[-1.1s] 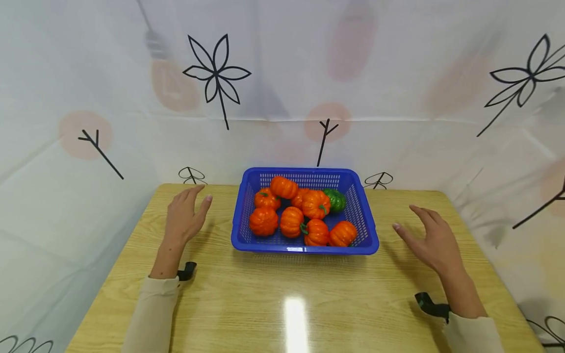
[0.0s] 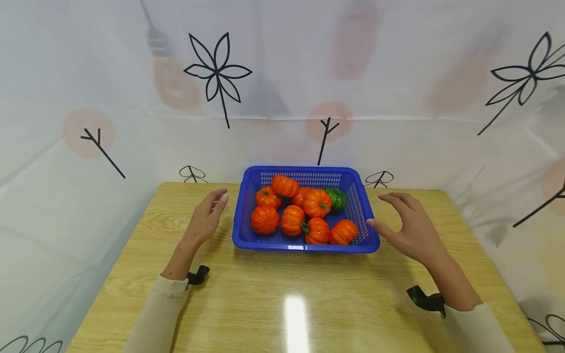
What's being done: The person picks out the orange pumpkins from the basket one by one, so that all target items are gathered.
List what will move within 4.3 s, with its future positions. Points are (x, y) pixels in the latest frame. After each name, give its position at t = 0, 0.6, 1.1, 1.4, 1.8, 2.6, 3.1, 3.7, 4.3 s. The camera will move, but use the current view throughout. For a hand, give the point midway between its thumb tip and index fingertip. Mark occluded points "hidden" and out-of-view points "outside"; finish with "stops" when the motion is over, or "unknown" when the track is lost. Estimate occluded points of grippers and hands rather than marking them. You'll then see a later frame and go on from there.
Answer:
orange toy pumpkin: (344, 232) (344, 232) (344, 232) (344, 232) (342, 231) (343, 228) (351, 217) (367, 204) (381, 191)
left hand: (234, 193) (248, 194) (252, 198) stops
right hand: (383, 212) (363, 214) (350, 225) (345, 230) (347, 235) (346, 230) (353, 219) (368, 204) (387, 192)

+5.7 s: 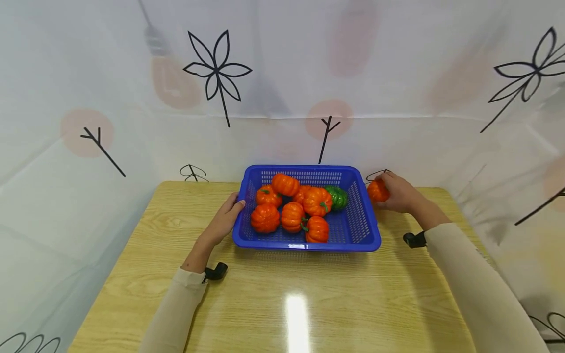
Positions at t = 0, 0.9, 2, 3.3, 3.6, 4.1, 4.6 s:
orange toy pumpkin: (317, 229) (317, 229) (317, 229) (317, 229) (315, 230) (318, 229) (330, 228)
right hand: (384, 193) (384, 195) (366, 197) (322, 232) (319, 233) (324, 232) (336, 230)

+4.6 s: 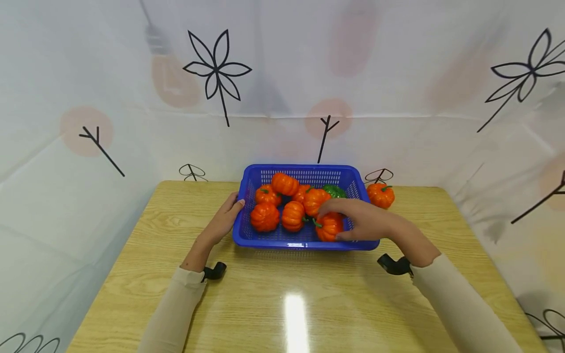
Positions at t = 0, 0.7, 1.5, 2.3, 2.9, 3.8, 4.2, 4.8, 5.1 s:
orange toy pumpkin: (329, 227) (351, 213) (378, 196) (405, 190) (414, 191) (410, 196) stops
right hand: (335, 228) (361, 216) (392, 200) (420, 193) (427, 190) (422, 197) (427, 193) (418, 188) (398, 196)

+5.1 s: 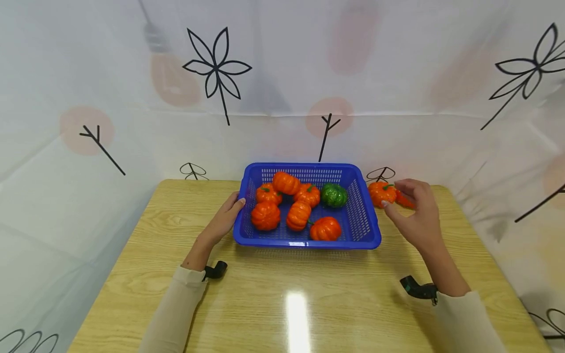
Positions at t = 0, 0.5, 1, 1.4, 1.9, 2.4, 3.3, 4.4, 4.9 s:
orange toy pumpkin: (326, 229) (326, 229) (326, 229) (326, 229) (323, 229) (321, 227) (351, 210) (410, 192) (430, 186)
right hand: (400, 195) (356, 210) (339, 217) (334, 224) (331, 228) (327, 228) (357, 209) (417, 193) (436, 186)

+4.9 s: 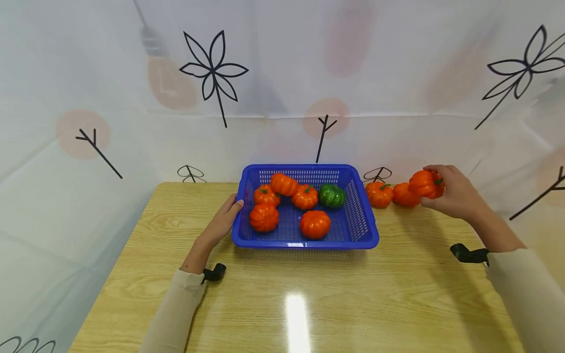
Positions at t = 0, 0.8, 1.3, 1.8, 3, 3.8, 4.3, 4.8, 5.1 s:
orange toy pumpkin: (426, 185) (438, 186) (434, 193) stops
right hand: (432, 186) (451, 186) (446, 194) (443, 191) (409, 191) (356, 203) (333, 212) (320, 221) (316, 223)

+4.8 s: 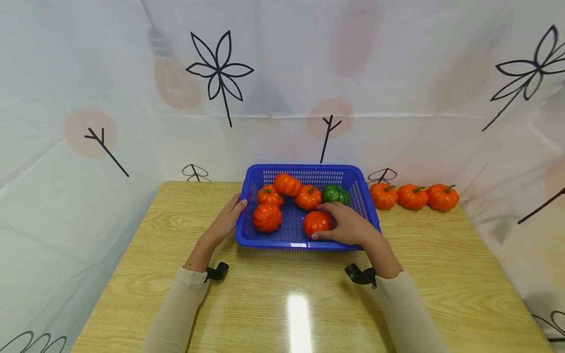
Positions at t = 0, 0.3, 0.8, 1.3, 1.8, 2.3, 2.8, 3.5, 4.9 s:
orange toy pumpkin: (318, 225) (316, 225) (319, 221) (327, 213) (340, 213) (361, 201) (386, 195) (389, 207) (390, 220)
right hand: (323, 221) (320, 224) (326, 221) (331, 214) (345, 209) (369, 201) (397, 195) (395, 211) (394, 221)

